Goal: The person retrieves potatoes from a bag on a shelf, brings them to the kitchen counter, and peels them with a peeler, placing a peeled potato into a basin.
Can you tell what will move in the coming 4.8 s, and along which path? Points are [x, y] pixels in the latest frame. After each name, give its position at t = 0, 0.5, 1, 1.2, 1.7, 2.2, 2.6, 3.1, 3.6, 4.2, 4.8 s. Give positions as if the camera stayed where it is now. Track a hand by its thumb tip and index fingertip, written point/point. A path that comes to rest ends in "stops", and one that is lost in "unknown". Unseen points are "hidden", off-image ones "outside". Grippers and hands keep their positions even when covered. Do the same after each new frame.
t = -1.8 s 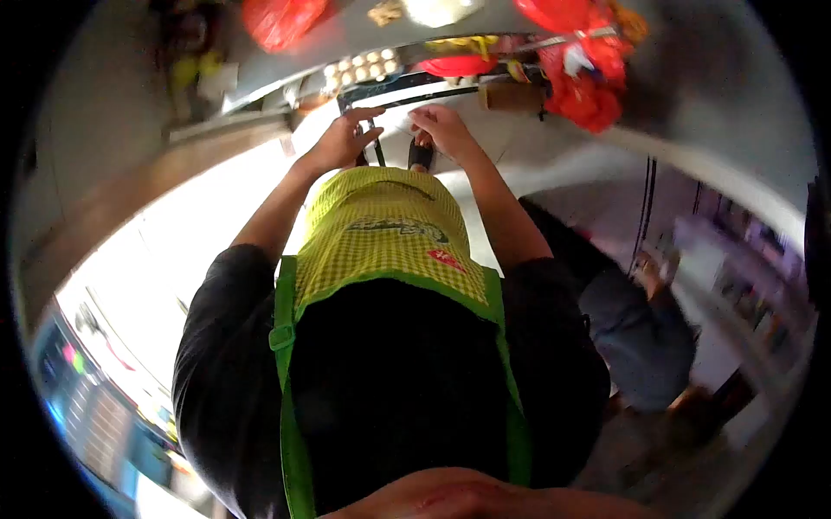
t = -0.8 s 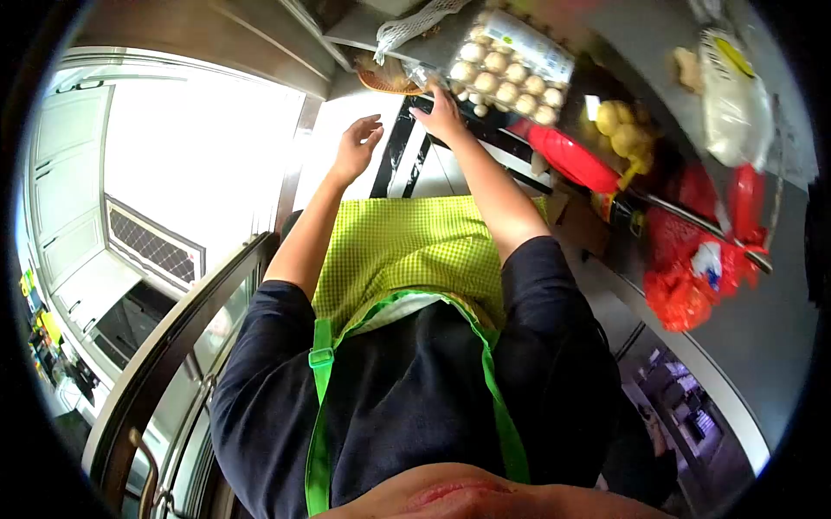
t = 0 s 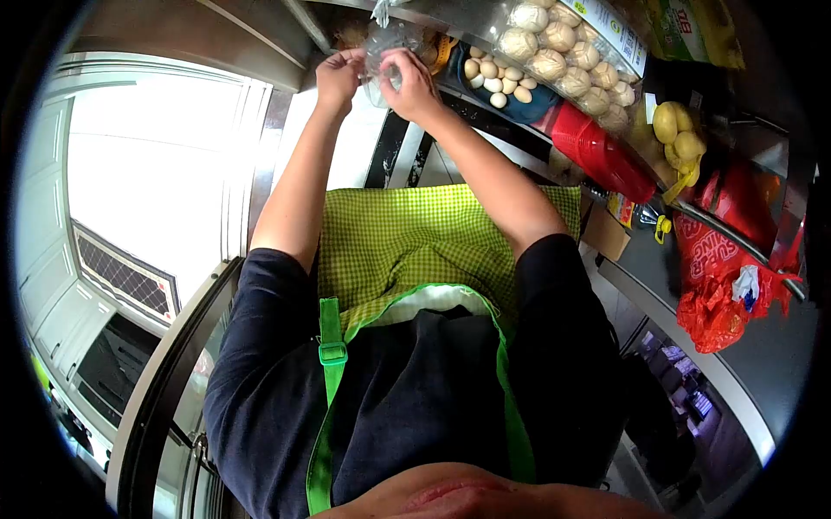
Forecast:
clear plastic bag: [387, 58] [367, 48] [375, 52] [375, 50] [372, 52] [372, 59] [380, 50] stops
brown oval potato: hidden hidden hidden hidden hidden hidden [418, 28] [418, 90] [392, 100] stops
left hand: [361, 53]/[364, 52] [333, 30]/[336, 31] [317, 30]/[321, 32] [323, 30]/[327, 30] [336, 35]/[340, 35] [335, 46]/[338, 49] [339, 44]/[340, 44] [387, 70]/[404, 78] [394, 90]/[387, 88] [390, 95]/[380, 91] [395, 97]/[383, 92]
right hand: [380, 78]/[383, 62] [400, 60]/[380, 31] [408, 96]/[421, 66] [404, 92]/[425, 53] [390, 36]/[387, 28] [382, 38]/[382, 24] [401, 36]/[419, 29] [408, 109]/[426, 64] [409, 51]/[412, 37] [400, 15]/[409, 0] [388, 28]/[415, 10]

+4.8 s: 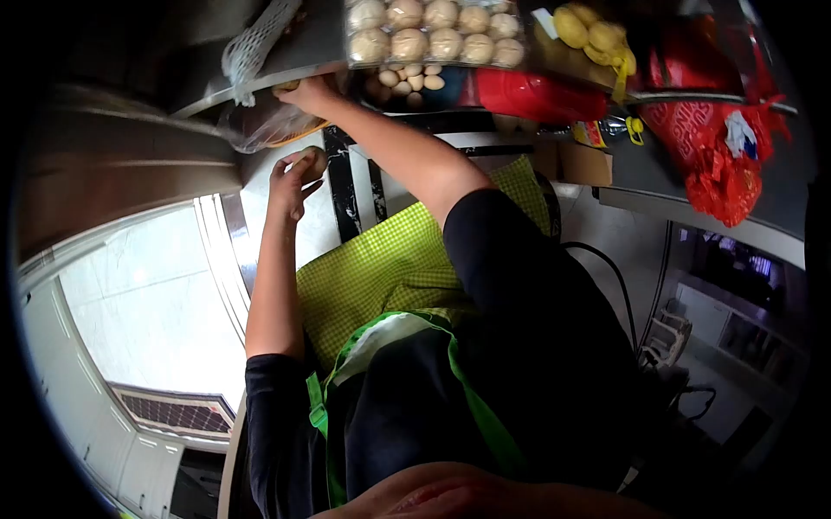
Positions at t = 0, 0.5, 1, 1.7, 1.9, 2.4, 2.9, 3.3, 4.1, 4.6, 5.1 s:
brown oval potato: [309, 163] [335, 218] [627, 442] hidden hidden hidden hidden hidden hidden hidden hidden
yellowish oblong potato: [287, 88] [398, 109] [720, 251] hidden hidden hidden hidden hidden hidden hidden hidden
left hand: [310, 155]/[301, 155] [326, 212]/[330, 203] [697, 445]/[611, 352] unknown
right hand: [274, 99]/[289, 69] [371, 123]/[399, 94] [684, 257]/[660, 182] unknown

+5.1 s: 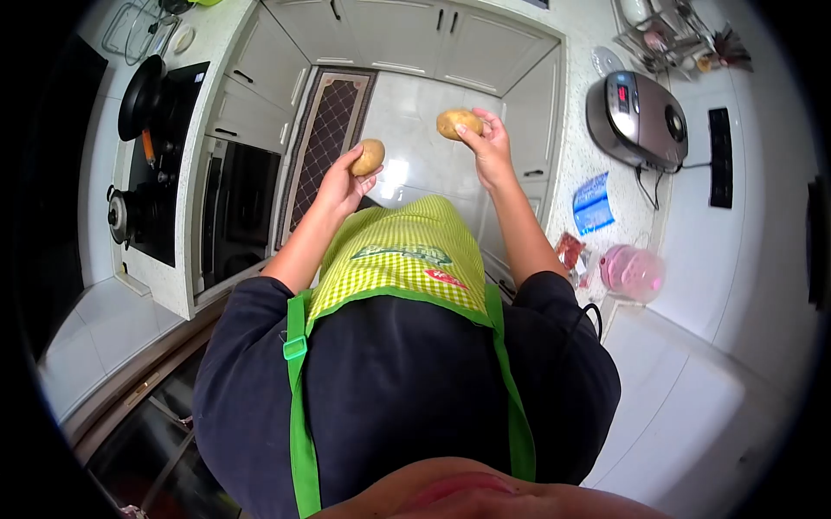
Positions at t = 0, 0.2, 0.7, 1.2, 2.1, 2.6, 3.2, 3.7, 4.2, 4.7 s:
brown oval potato: [367, 157] [344, 129] [261, 105] [199, 105] [132, 261] [137, 279] [99, 177] [165, 27] [173, 12] [161, 32]
yellowish oblong potato: [458, 125] [426, 89] [299, 50] [215, 64] [107, 217] [103, 232] stops
left hand: [358, 145]/[368, 146] [336, 119]/[348, 122] [250, 100]/[261, 101] [190, 106]/[198, 105] [126, 267]/[133, 262] [131, 285]/[139, 280] [94, 181]/[99, 177] [156, 29]/[163, 28] [166, 12]/[171, 15] [153, 33]/[158, 37]
right hand: [459, 128]/[473, 110] [425, 91]/[440, 77] [295, 51]/[306, 35] [210, 63]/[215, 56] [106, 223]/[108, 209] [102, 244]/[103, 229] [91, 101]/[98, 102] outside outside outside

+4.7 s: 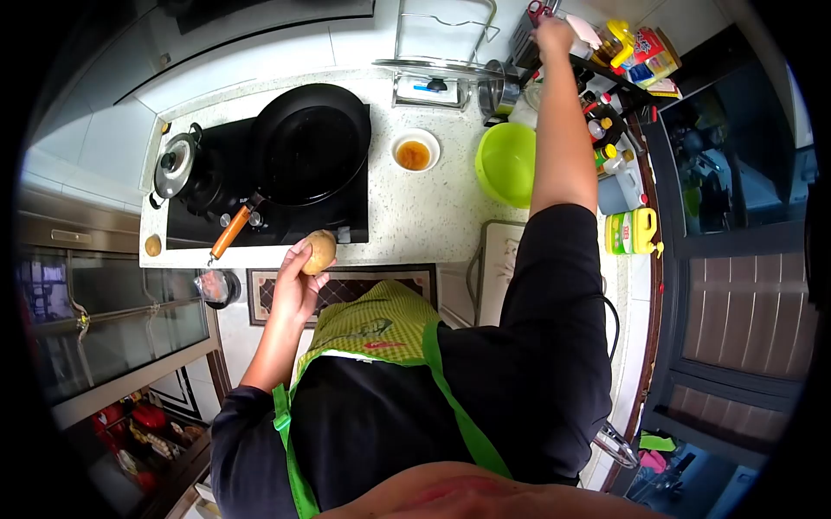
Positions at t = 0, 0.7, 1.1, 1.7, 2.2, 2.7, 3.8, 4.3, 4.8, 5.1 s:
brown oval potato: [317, 252] [334, 280] [268, 366] [203, 424] [172, 368] [167, 323] [202, 294] stops
white Y-shaped peeler: hidden [401, 153] [243, 354] [195, 404] [150, 333] [163, 306] [197, 294] stops
left hand: [305, 247]/[312, 239] [327, 287]/[330, 240] [263, 378]/[269, 338] [208, 431]/[190, 407] [168, 374]/[169, 368] [162, 325]/[165, 323] [195, 298]/[199, 291] stops
right hand: [541, 14]/[540, 21] [427, 164]/[424, 154] [256, 347]/[241, 327] [184, 402]/[195, 416] [141, 319]/[139, 329] [154, 298]/[163, 303] [189, 287]/[191, 290] stops

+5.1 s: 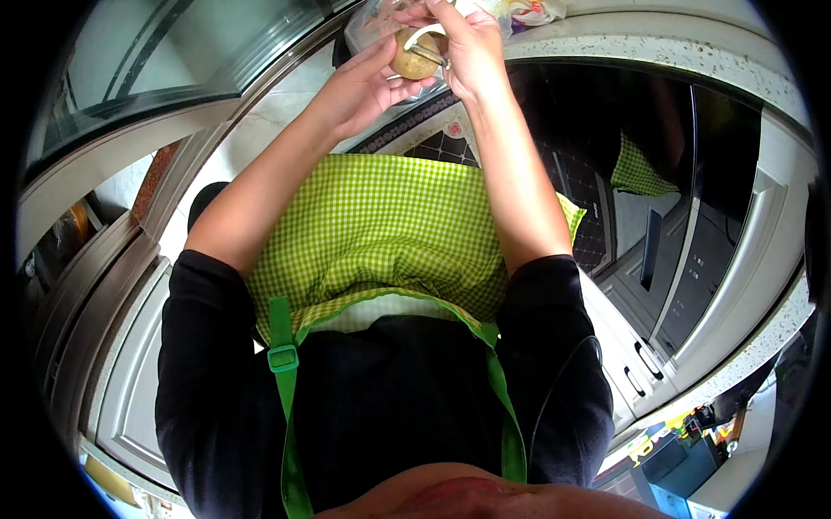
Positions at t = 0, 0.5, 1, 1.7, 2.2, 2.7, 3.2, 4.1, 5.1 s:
brown oval potato: [415, 54] [420, 58] [422, 67] [416, 66] [417, 71] [419, 64] [406, 58] [410, 60] [415, 61]
left hand: [392, 39]/[418, 38] [397, 42]/[423, 40] [401, 45]/[423, 35] [415, 65]/[413, 49] [419, 77]/[415, 52] [417, 81]/[414, 44] [411, 60]/[402, 39] [417, 66]/[411, 42] [424, 88]/[413, 39]
right hand: outside/[422, 0] outside/[427, 3] [446, 1]/[436, 1] [431, 17]/[420, 12] [437, 9]/[426, 8] [432, 6]/[428, 4] outside/[422, 5] outside/[425, 5] [442, 4]/[435, 3]

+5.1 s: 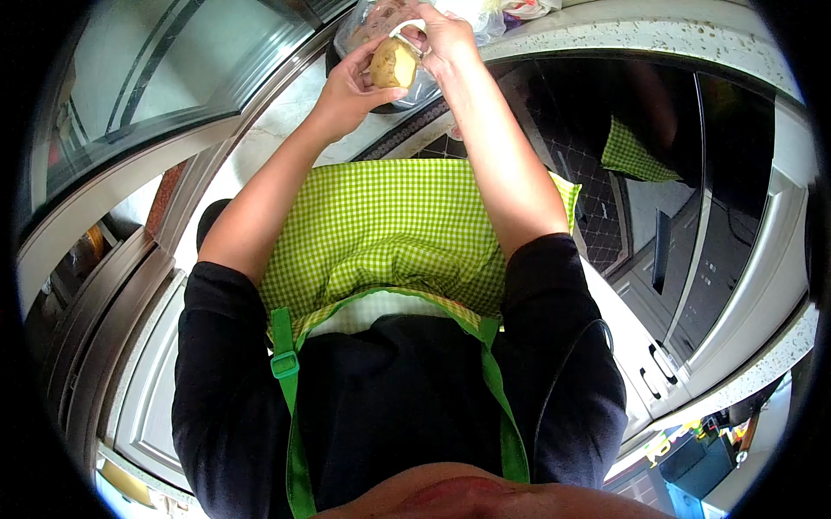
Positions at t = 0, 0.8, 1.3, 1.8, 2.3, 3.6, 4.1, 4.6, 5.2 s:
brown oval potato: [392, 65] [396, 66] [380, 51] [396, 62] [393, 59] [383, 56] [381, 52] [386, 55] [397, 58]
white Y-shaped peeler: [413, 30] [435, 29] [395, 36] [415, 34] [416, 28] [405, 34] [416, 30] [412, 34] [420, 29]
left hand: [403, 91]/[390, 42] [407, 97]/[393, 42] [382, 59]/[374, 35] [397, 77]/[394, 42] [393, 75]/[391, 37] [388, 67]/[378, 39] [381, 59]/[375, 39] [388, 65]/[378, 38] [391, 69]/[402, 40]
right hand: [413, 3]/[406, 3] [450, 7]/[443, 11] [392, 2]/[390, 13] [415, 2]/[411, 5] outside/[424, 3] [406, 4]/[401, 10] [433, 3]/[424, 14] [414, 2]/[407, 12] [435, 8]/[422, 15]

